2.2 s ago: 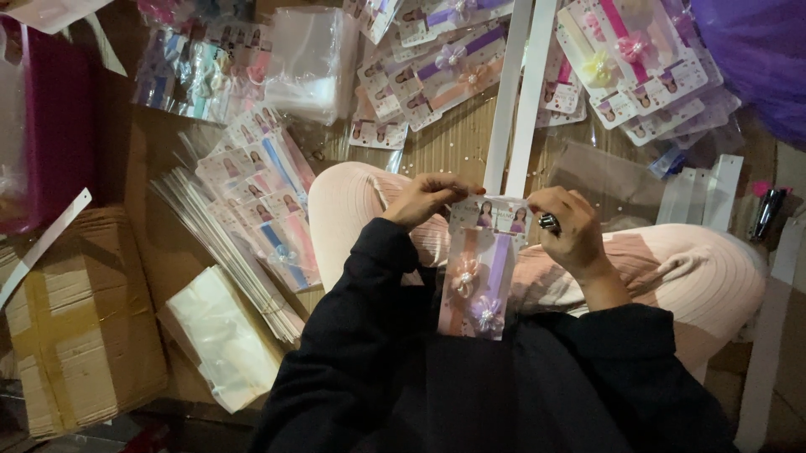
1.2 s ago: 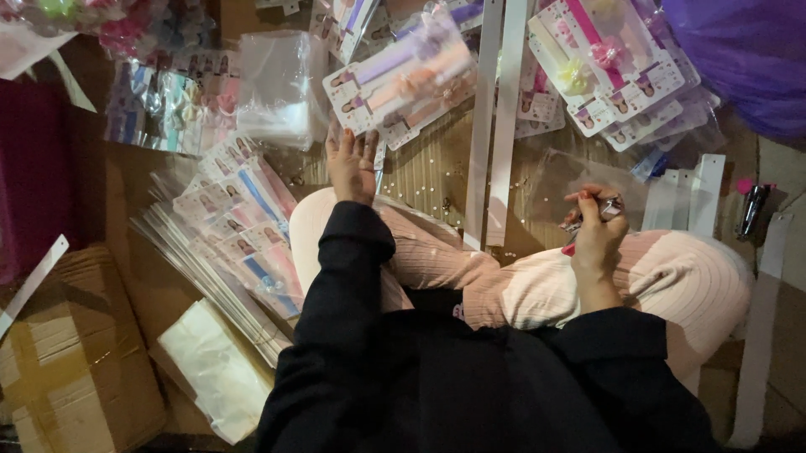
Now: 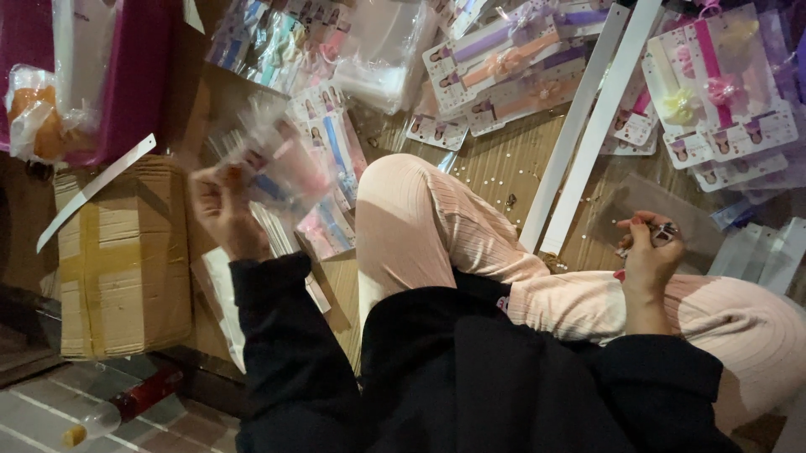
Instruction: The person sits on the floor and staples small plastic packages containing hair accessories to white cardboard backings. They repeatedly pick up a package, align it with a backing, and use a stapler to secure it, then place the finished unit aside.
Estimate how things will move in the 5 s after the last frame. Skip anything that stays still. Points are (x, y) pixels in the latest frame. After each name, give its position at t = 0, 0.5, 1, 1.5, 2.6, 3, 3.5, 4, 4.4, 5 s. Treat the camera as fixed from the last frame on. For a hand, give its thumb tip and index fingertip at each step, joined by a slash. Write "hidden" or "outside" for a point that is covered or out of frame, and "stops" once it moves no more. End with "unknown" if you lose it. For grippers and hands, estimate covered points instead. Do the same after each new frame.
metal stapler: (652, 237) (625, 227) (638, 227) (634, 227) (641, 221) (612, 239) (615, 244) (719, 221) (730, 219) (693, 143)
blue and pink headband package: (275, 164) (510, 245) (534, 263) (534, 264) (536, 265) (530, 267) (529, 271) (603, 215) (623, 204) (591, 190)
long white cardboard strip: (573, 128) (573, 128) (573, 128) (573, 128) (573, 128) (573, 128) (573, 128) (573, 128) (588, 104) (648, 54)
left hand: (234, 170)/(231, 184) (498, 175)/(496, 158) (534, 191)/(538, 184) (540, 188)/(540, 186) (542, 193)/(550, 179) (536, 194)/(547, 186) (525, 207)/(537, 202) (539, 144)/(539, 139) (554, 160)/(551, 159) (604, 111)/(593, 121)
right hand: (637, 222)/(635, 218) (606, 208)/(600, 193) (600, 215)/(605, 206) (600, 215)/(602, 207) (602, 214)/(606, 206) (598, 227)/(595, 216) (582, 237)/(587, 223) (690, 202)/(702, 195) (719, 187)/(731, 185) (648, 130)/(657, 135)

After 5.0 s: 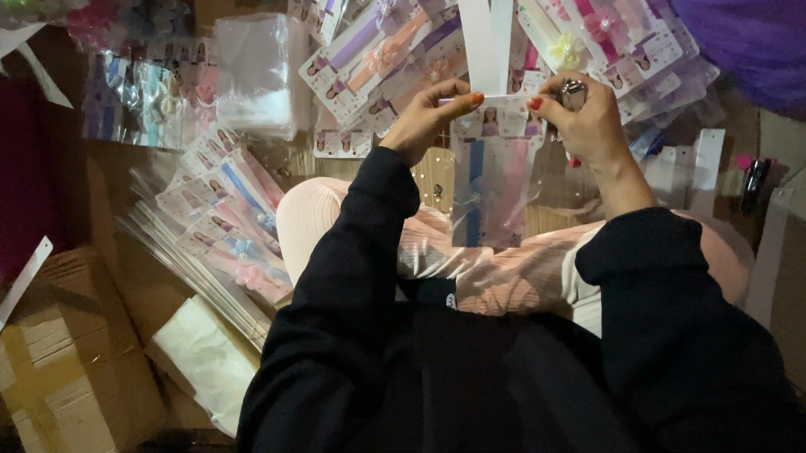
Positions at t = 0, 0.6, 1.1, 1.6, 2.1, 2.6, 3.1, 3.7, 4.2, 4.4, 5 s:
metal stapler: (573, 101) (568, 104) (558, 154) (547, 227) (541, 234) (539, 235) (548, 229) (635, 111) (585, 93) (571, 93) (541, 113)
blue and pink headband package: (492, 174) (494, 215) (486, 210) (471, 192) (470, 199) (467, 195) (465, 210) (501, 246) (493, 242) (498, 234) (495, 257)
long white cardboard strip: (480, 40) (496, 77) (467, 69) (421, 58) (424, 69) (426, 67) (428, 66) (523, 82) (537, 85) (566, 90) (560, 95)
left hand: (475, 96)/(472, 106) (473, 114)/(476, 119) (454, 106)/(457, 104) (423, 95)/(427, 101) (426, 106)/(430, 106) (426, 106)/(422, 105) (433, 113)/(427, 110) (493, 164)/(478, 151) (489, 156)/(484, 150) (500, 160)/(497, 151) (509, 167)/(509, 151)
right hand: (529, 98)/(539, 101) (522, 106)/(533, 107) (526, 138)/(521, 122) (508, 225)/(513, 219) (519, 220)/(519, 219) (515, 222)/(506, 199) (538, 207)/(536, 196) (644, 88)/(616, 86) (586, 77)/(582, 67) (591, 63)/(564, 82) (588, 66)/(551, 94)

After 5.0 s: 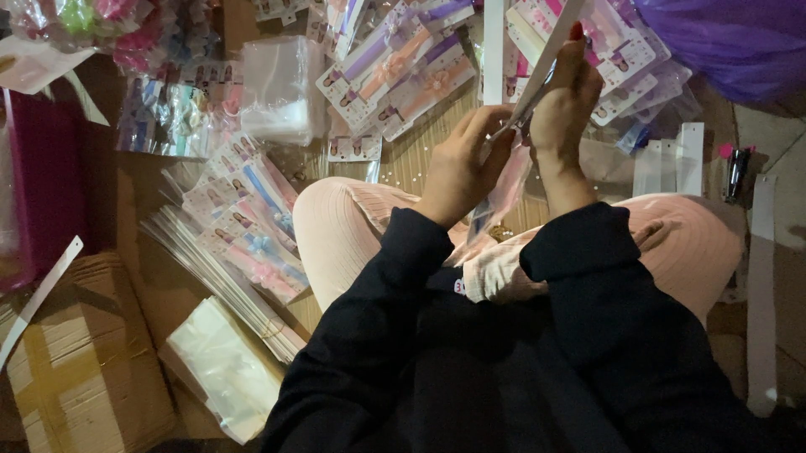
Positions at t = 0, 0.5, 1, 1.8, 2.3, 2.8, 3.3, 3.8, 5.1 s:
metal stapler: (535, 91) (541, 87) (598, 146) (597, 127) (675, 115) (587, 147) (565, 153) (559, 156) (551, 216)
blue and pink headband package: (502, 182) (503, 187) (459, 144) (476, 142) (473, 149) stops
long white cardboard strip: (549, 53) (530, 46) (410, 21) (454, 36) (453, 44) stops
yellow and magenta headband package: (559, 35) (559, 35) (559, 35) (559, 35) (559, 134) (504, 221) (484, 223) (482, 227) (487, 256)
left hand: (510, 137)/(509, 121) (497, 132)/(498, 113) (436, 105)/(432, 105) (443, 119)/(431, 96) (501, 94)/(486, 48) (477, 145)/(482, 140) (458, 131)/(463, 140) (462, 135)/(468, 148) (465, 196)/(475, 192)
right hand: (572, 45)/(543, 75) (582, 37)/(556, 67) (599, 114)/(597, 121) (610, 103)/(606, 104) (643, 103)/(654, 92) (546, 158)/(546, 141) (525, 160)/(527, 149) (525, 161)/(525, 153) (547, 207)/(525, 196)

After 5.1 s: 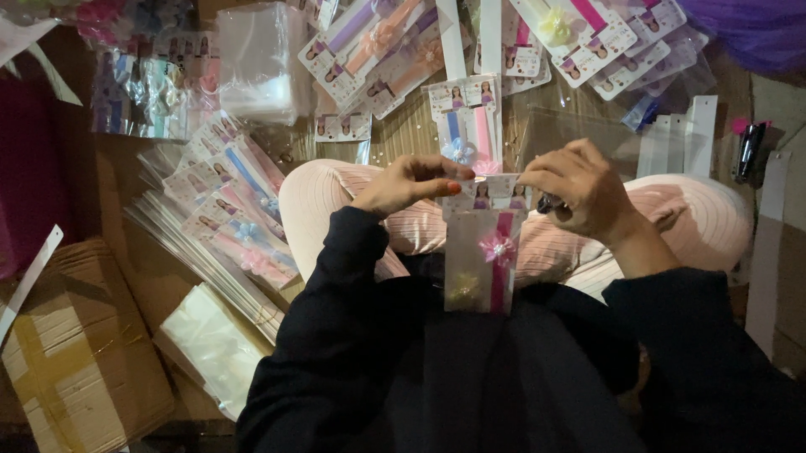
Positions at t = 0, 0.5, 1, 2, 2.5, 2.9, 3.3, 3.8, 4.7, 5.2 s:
metal stapler: (550, 201) (574, 126) (532, 53) (574, 73) (568, 85) (537, 26) (518, 23) (518, 41) (513, 53) (516, 56)
long white cardboard strip: (450, 30) (450, 30) (441, 2) (434, 19) (431, 14) (454, 5) (476, 9) (501, 19) (506, 19) (514, 21)
yellow and magenta headband package: (482, 243) (493, 205) (476, 137) (461, 125) (460, 122) (475, 127) (478, 137) (483, 147) (494, 152) (494, 153)
left hand: (458, 182)/(469, 177) (450, 124)/(452, 99) (443, 31)/(449, 67) (437, 62)/(433, 62) (430, 60)/(430, 61) (454, 69)/(450, 65) (465, 79)/(455, 76) (483, 86)/(474, 79) (490, 96)/(483, 76) (496, 100)/(488, 78)
right hand: (546, 191)/(523, 180) (534, 135)/(539, 129) (500, 73)/(508, 63) (584, 38)/(561, 48) (566, 82)/(565, 70) (533, 23)/(535, 8) (515, 14)/(511, 13) (527, 10)/(515, 40) outside/(532, 42) outside/(514, 20)

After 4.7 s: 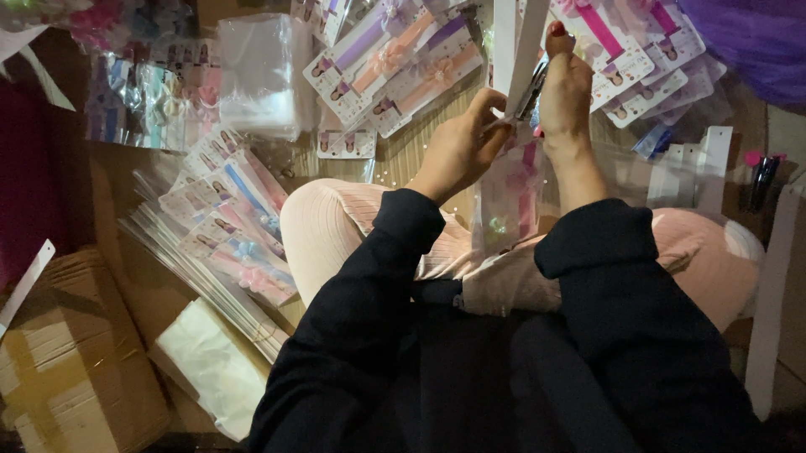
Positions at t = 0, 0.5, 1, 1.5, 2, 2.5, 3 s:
metal stapler: (534, 86) (537, 90) (546, 88) (557, 95) (610, 94) (564, 88) (567, 94)
long white cardboard strip: (529, 53) (538, 55) (533, 55) (541, 60) (503, 66) (533, 75) (542, 83)
yellow and magenta headband package: (509, 186) (509, 187) (503, 185) (502, 186) (511, 188) (511, 197) (517, 213)
left hand: (508, 130)/(502, 110) (514, 135)/(507, 113) (500, 130)/(496, 110) (501, 135)/(495, 121) (494, 138)/(493, 119) (511, 147)/(501, 131) (524, 156)/(516, 134)
right hand: (560, 29)/(554, 75) (567, 34)/(536, 52) (559, 60)/(552, 77) (550, 89)/(556, 83) (609, 78)/(615, 70) (566, 67)/(554, 84) (571, 67)/(562, 111)

